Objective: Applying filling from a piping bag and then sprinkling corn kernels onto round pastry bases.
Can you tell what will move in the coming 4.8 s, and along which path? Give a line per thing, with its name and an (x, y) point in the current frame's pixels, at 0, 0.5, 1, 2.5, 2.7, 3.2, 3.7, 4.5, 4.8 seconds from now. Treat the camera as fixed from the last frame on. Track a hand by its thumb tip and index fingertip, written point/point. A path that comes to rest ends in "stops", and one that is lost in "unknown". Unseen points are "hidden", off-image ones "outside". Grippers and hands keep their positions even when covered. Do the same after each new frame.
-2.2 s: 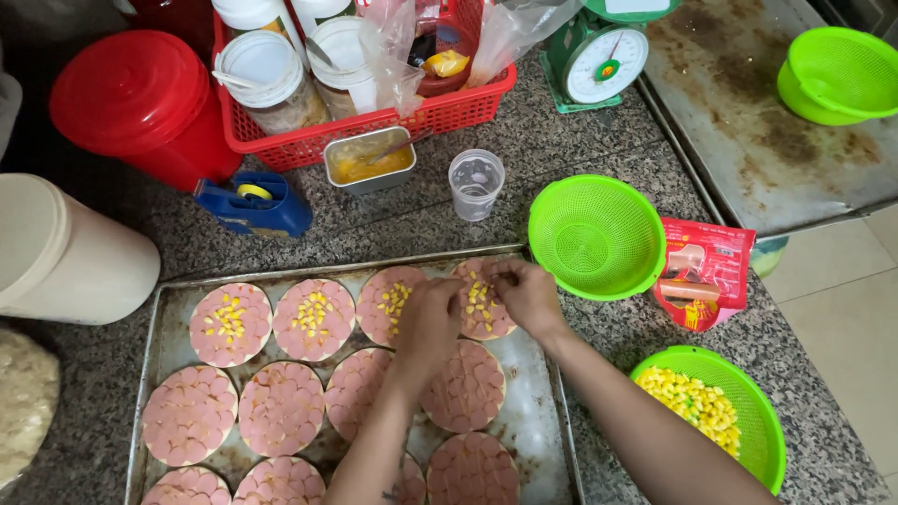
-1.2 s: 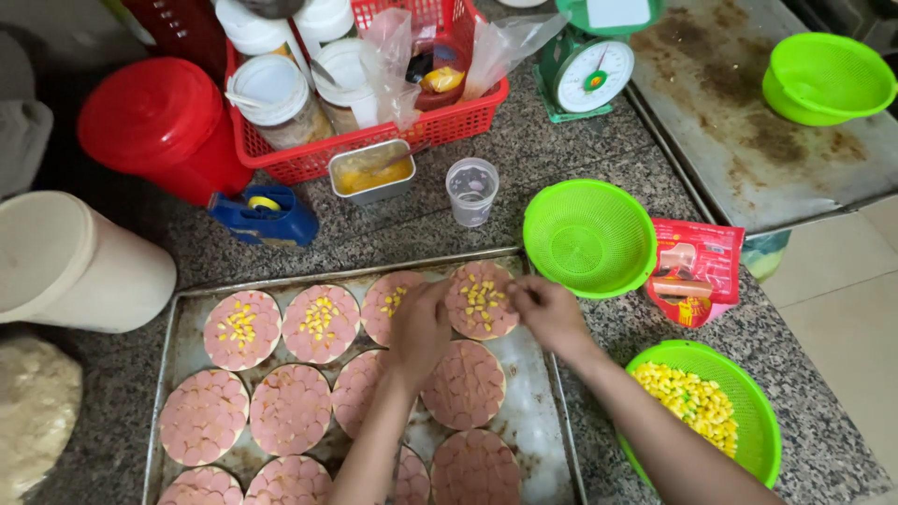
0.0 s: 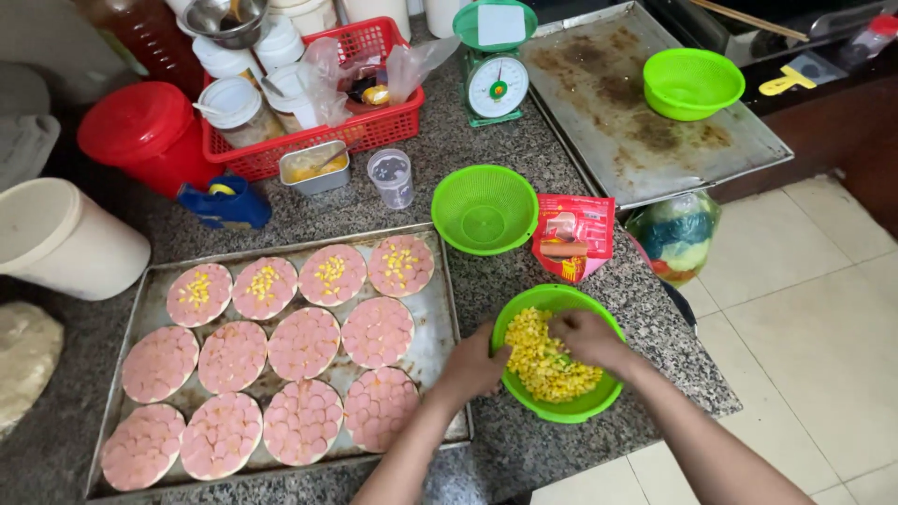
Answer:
handful of corn kernels: hidden (571, 321) (471, 335) (174, 375) (175, 376) (165, 377) (173, 375) (152, 390) (151, 385)
left hand: (506, 349)/(493, 329) (501, 348)/(494, 330) (436, 351)/(439, 327) (146, 368)/(159, 360) (142, 376)/(155, 371) (134, 388)/(149, 377) (150, 399)/(153, 384) (139, 376)/(145, 357) (137, 367)/(146, 358)
right hand: (553, 326)/(553, 338) (565, 301)/(557, 317) (472, 306)/(458, 316) (184, 358)/(190, 355) (190, 364)/(192, 358) (181, 366)/(186, 364) (193, 358)/(194, 356) (141, 362)/(165, 352) (141, 362)/(158, 354)

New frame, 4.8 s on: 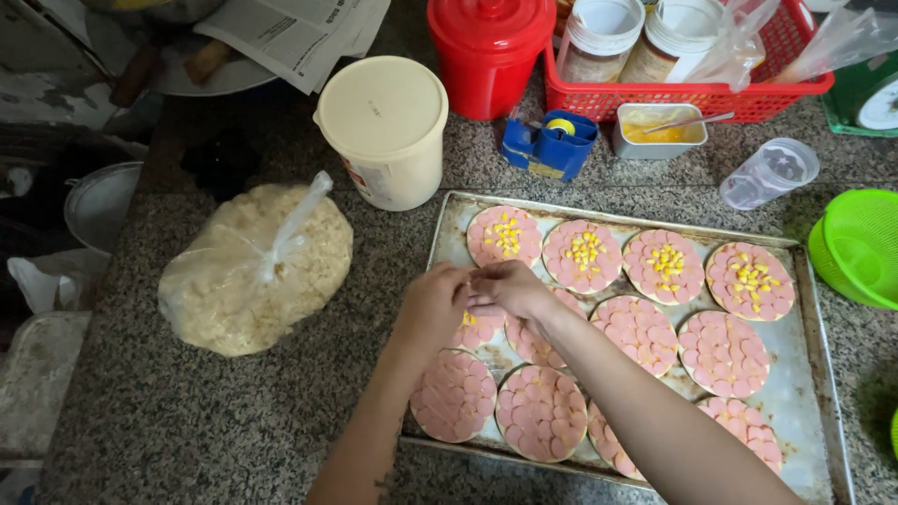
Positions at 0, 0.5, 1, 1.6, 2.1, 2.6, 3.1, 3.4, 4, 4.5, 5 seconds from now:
handful of corn kernels: (469, 314) (466, 304) (472, 302) (452, 294) stops
handful of corn kernels: hidden hidden hidden hidden hidden hidden outside outside (858, 370) (598, 333) (547, 323)
left hand: (465, 291)/(472, 283) (453, 321)/(457, 318) (457, 306)/(469, 295) (585, 312)/(600, 295) (847, 400)/(840, 358) outside/(888, 385) outside/(870, 386) outside/(890, 386) (891, 401)/(890, 361) (590, 326)/(584, 319) (537, 321)/(548, 310)
right hand: (467, 287)/(466, 279) (473, 282)/(481, 276) (493, 263)/(489, 274) (585, 285)/(575, 301) outside outside outside outside (826, 324)/(827, 333) (582, 308)/(577, 315) (537, 316)/(537, 314)

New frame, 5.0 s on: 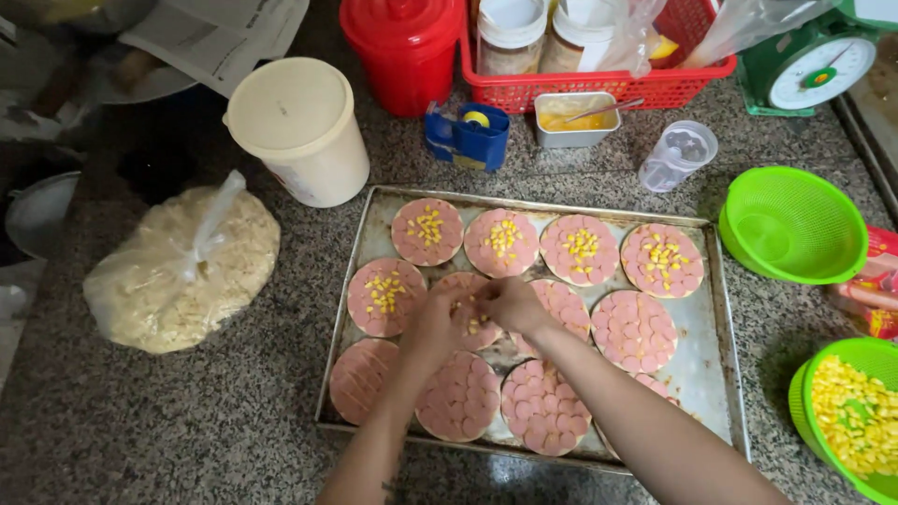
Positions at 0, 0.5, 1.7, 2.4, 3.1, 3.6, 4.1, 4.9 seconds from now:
left hand: (461, 313)/(473, 302) (463, 318)/(466, 316) (451, 315)/(452, 318) (466, 306)/(485, 294) (457, 319)/(467, 307) (563, 301)/(565, 290) (823, 405)/(775, 345) (812, 387)/(771, 356)
right hand: (471, 310)/(475, 308) (476, 316)/(474, 307) (498, 301)/(488, 297) (490, 308)/(491, 303) (495, 303)/(494, 303) (690, 285)/(675, 300) (835, 363)/(848, 338) (878, 324)/(851, 340)

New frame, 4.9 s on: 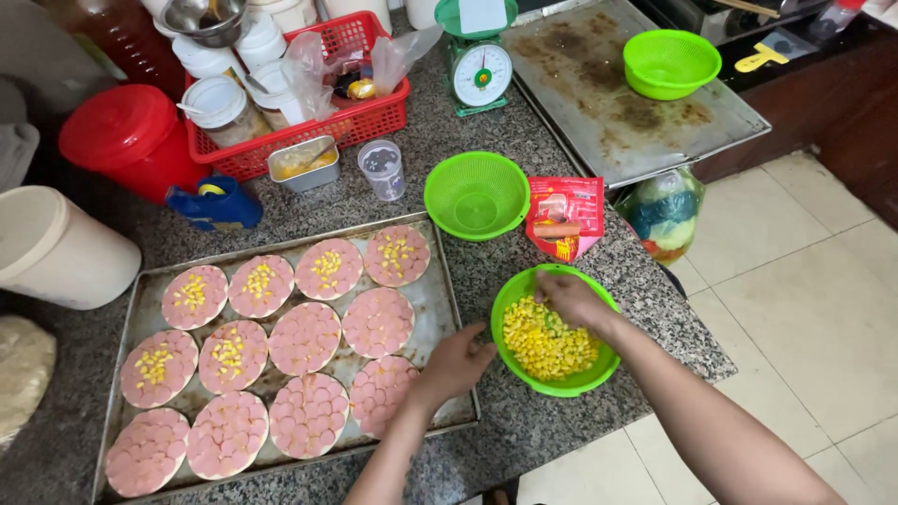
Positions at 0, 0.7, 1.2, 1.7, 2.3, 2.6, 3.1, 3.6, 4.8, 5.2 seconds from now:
handful of corn kernels: (549, 296) (413, 320) (303, 345) (300, 353) (295, 352) (296, 351) (296, 353) (294, 347) stops
left hand: (492, 347)/(480, 328) (411, 332)/(405, 300) (289, 338)/(293, 331) (294, 338)/(298, 336) (277, 349)/(287, 338) (274, 350)/(285, 339) (284, 347)/(294, 341) (280, 356)/(284, 357) (250, 395)/(267, 393) (270, 399)/(267, 397)
right hand: (536, 279)/(534, 296) (403, 296)/(402, 304) (299, 332)/(306, 336) (309, 334)/(312, 330) (321, 335)/(317, 330) (323, 337)/(321, 329) (310, 338)/(313, 340) (312, 330)/(320, 340) (299, 323)/(295, 336) (294, 325)/(292, 336)

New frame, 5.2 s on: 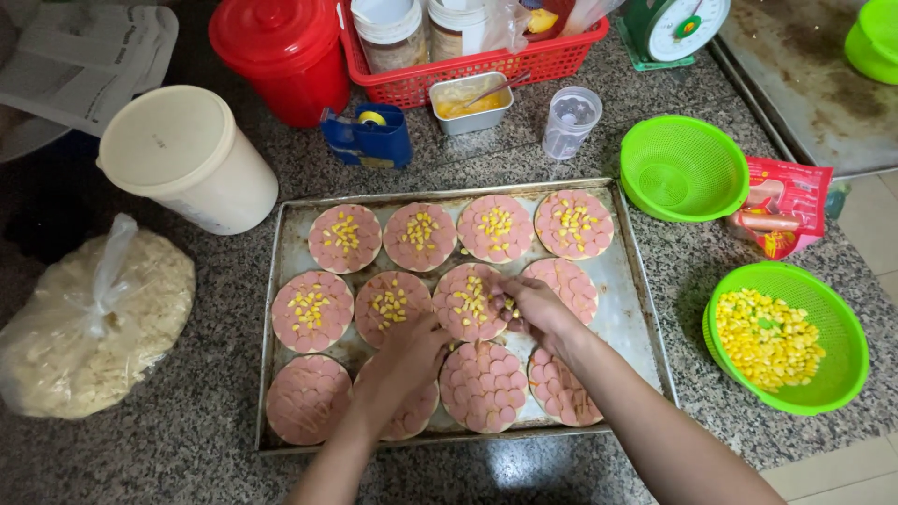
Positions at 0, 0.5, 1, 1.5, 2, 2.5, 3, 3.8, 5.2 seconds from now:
handful of corn kernels: hidden hidden hidden hidden hidden hidden hidden (797, 290) (565, 293)
left hand: (451, 355)/(444, 352) (453, 347)/(445, 353) (468, 289)/(461, 296) (464, 257)/(462, 260) (530, 261)/(526, 263) (663, 297)/(640, 265) (724, 313)/(687, 277) (704, 286)/(680, 269) (564, 274)/(574, 268)
right hand: (497, 279)/(492, 291) (496, 280)/(490, 292) (483, 281)/(475, 296) (519, 260)/(513, 275) (537, 247)/(524, 267) (729, 274)/(718, 281) (709, 316)/(708, 296) (771, 246)/(780, 269) (570, 280)/(564, 274)

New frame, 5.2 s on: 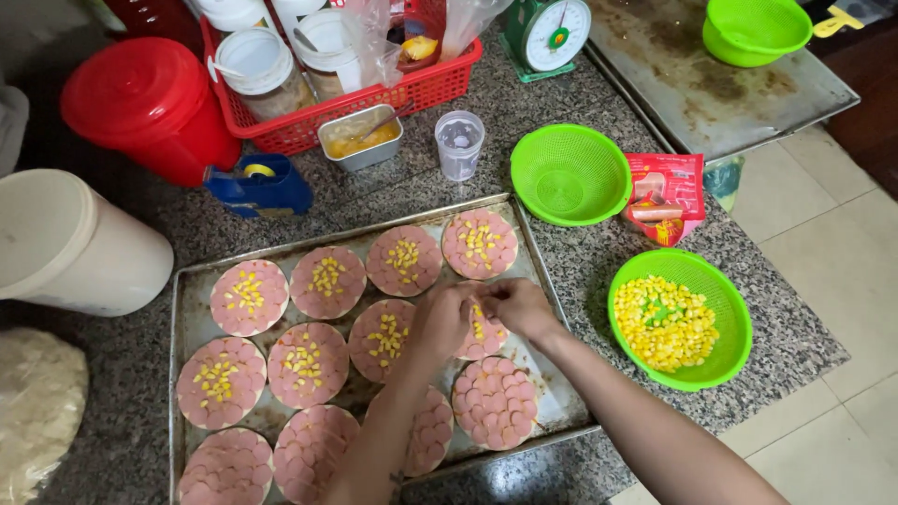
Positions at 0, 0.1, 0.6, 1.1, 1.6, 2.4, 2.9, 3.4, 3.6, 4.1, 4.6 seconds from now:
handful of corn kernels: (477, 321) (480, 322) (479, 320) (475, 316) (471, 313) (469, 303) stops
left hand: (471, 304)/(482, 295) (469, 303)/(481, 294) (480, 317)/(491, 310) (459, 320)/(471, 314) (442, 308)/(451, 302) (493, 332)/(500, 336) (510, 328)/(523, 322) (609, 303)/(593, 278) (626, 324)/(590, 302) (619, 325)/(587, 300) (616, 312)/(596, 294)
right hand: (484, 305)/(480, 299) (484, 305)/(479, 297) (483, 317)/(483, 309) (490, 299)/(488, 294) (482, 298)/(478, 290) (599, 281)/(593, 296) (611, 282)/(595, 295) (644, 286)/(636, 290) (632, 292)/(629, 271) (626, 305)/(623, 305) (664, 252)/(668, 283)

